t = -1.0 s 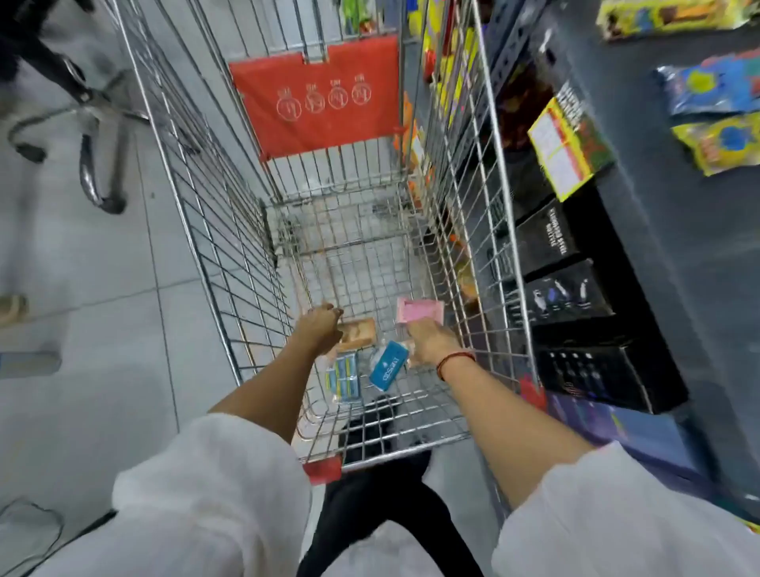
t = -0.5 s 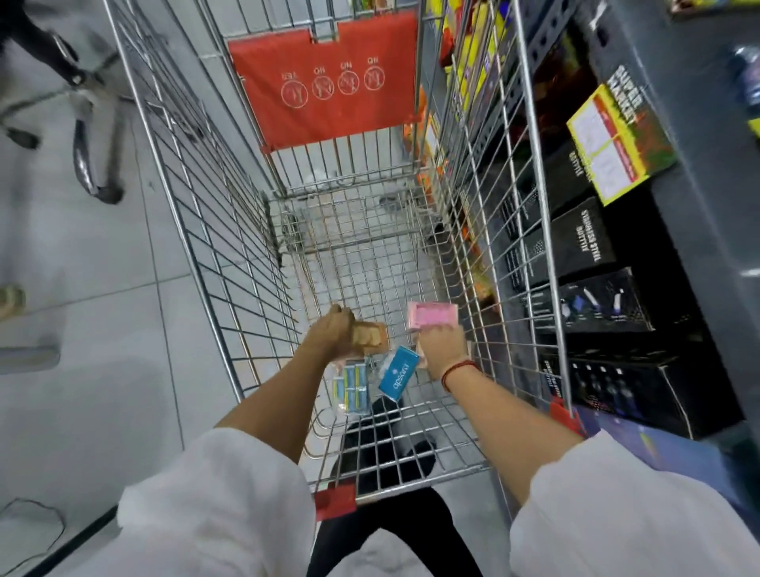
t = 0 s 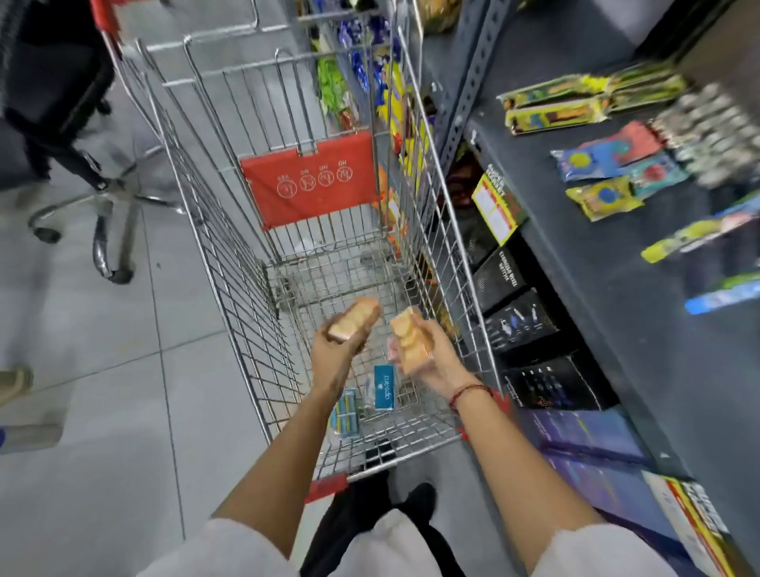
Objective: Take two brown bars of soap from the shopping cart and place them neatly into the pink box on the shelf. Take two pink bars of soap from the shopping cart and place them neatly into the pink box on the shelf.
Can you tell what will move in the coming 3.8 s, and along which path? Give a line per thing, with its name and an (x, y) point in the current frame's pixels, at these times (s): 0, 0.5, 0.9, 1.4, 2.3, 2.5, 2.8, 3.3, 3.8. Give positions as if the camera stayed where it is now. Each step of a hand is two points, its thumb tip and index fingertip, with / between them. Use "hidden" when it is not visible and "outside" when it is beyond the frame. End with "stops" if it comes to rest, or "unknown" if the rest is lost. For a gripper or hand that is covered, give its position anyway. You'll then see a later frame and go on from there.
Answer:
brown soap bar: (354, 320) (514, 250) outside outside outside outside outside stops
brown soap bar: (411, 340) (647, 300) outside outside outside outside outside hidden hidden
blue striped soap pack: (346, 413) (346, 413) (346, 413) (346, 413) (346, 413) (346, 413) (346, 413) (346, 413) (365, 413)
left hand: (368, 328)/(344, 317) (512, 263)/(479, 236) outside outside outside outside (759, 371)/outside (335, 381)/(335, 382) (342, 405)/(346, 398)
right hand: (412, 318)/(393, 328) (634, 264)/(604, 272) outside outside outside outside outside (414, 340)/(414, 327) (412, 352)/(411, 339)

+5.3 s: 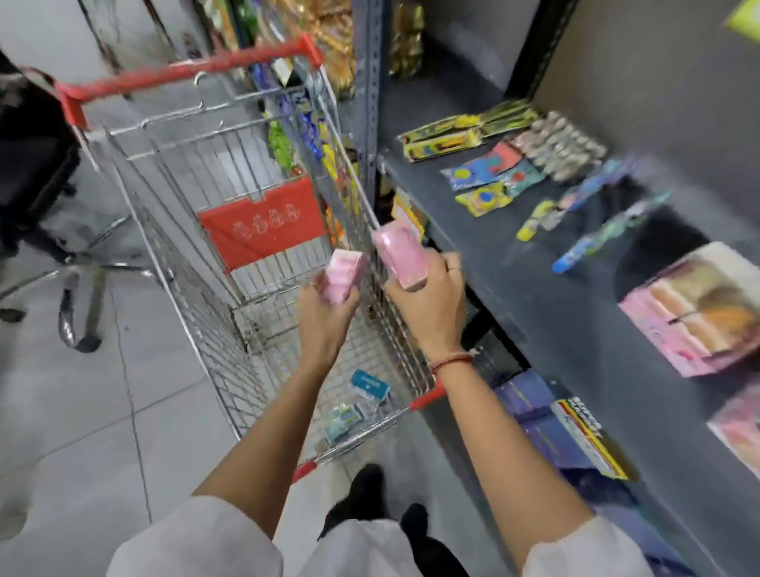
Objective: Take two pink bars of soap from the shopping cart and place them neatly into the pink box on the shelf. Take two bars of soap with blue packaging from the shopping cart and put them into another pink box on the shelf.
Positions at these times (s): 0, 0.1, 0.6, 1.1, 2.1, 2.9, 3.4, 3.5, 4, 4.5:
pink soap bar: (401, 253) (445, 230) (723, 298) (754, 310) (740, 309) stops
pink soap bar: (343, 275) (373, 245) (649, 257) (705, 279) (699, 275) stops
blue striped soap pack: (341, 422) (341, 422) (341, 422) (341, 422) (341, 422) (346, 406) (321, 400) (321, 393) (341, 338) (629, 307)
blue soap pack with label: (369, 388) (369, 388) (369, 388) (369, 388) (369, 388) (356, 382) (350, 371) (353, 365) (378, 324) (686, 333)
left hand: (360, 288)/(339, 277) (389, 258)/(363, 243) (665, 276)/(646, 247) (700, 313)/(712, 270) (392, 271)/(393, 249) (348, 428)/(334, 397) (323, 407)/(312, 417) (322, 404)/(315, 410) (342, 342)/(343, 341) (612, 303)/(613, 305)
right hand: (393, 279)/(417, 264) (431, 257)/(461, 245) (702, 290)/(750, 315) (735, 339)/outside (433, 258)/(437, 243) (365, 389)/(364, 373) (348, 387)/(359, 371) (349, 379)/(352, 380) (385, 331)/(378, 330) (684, 343)/(682, 331)

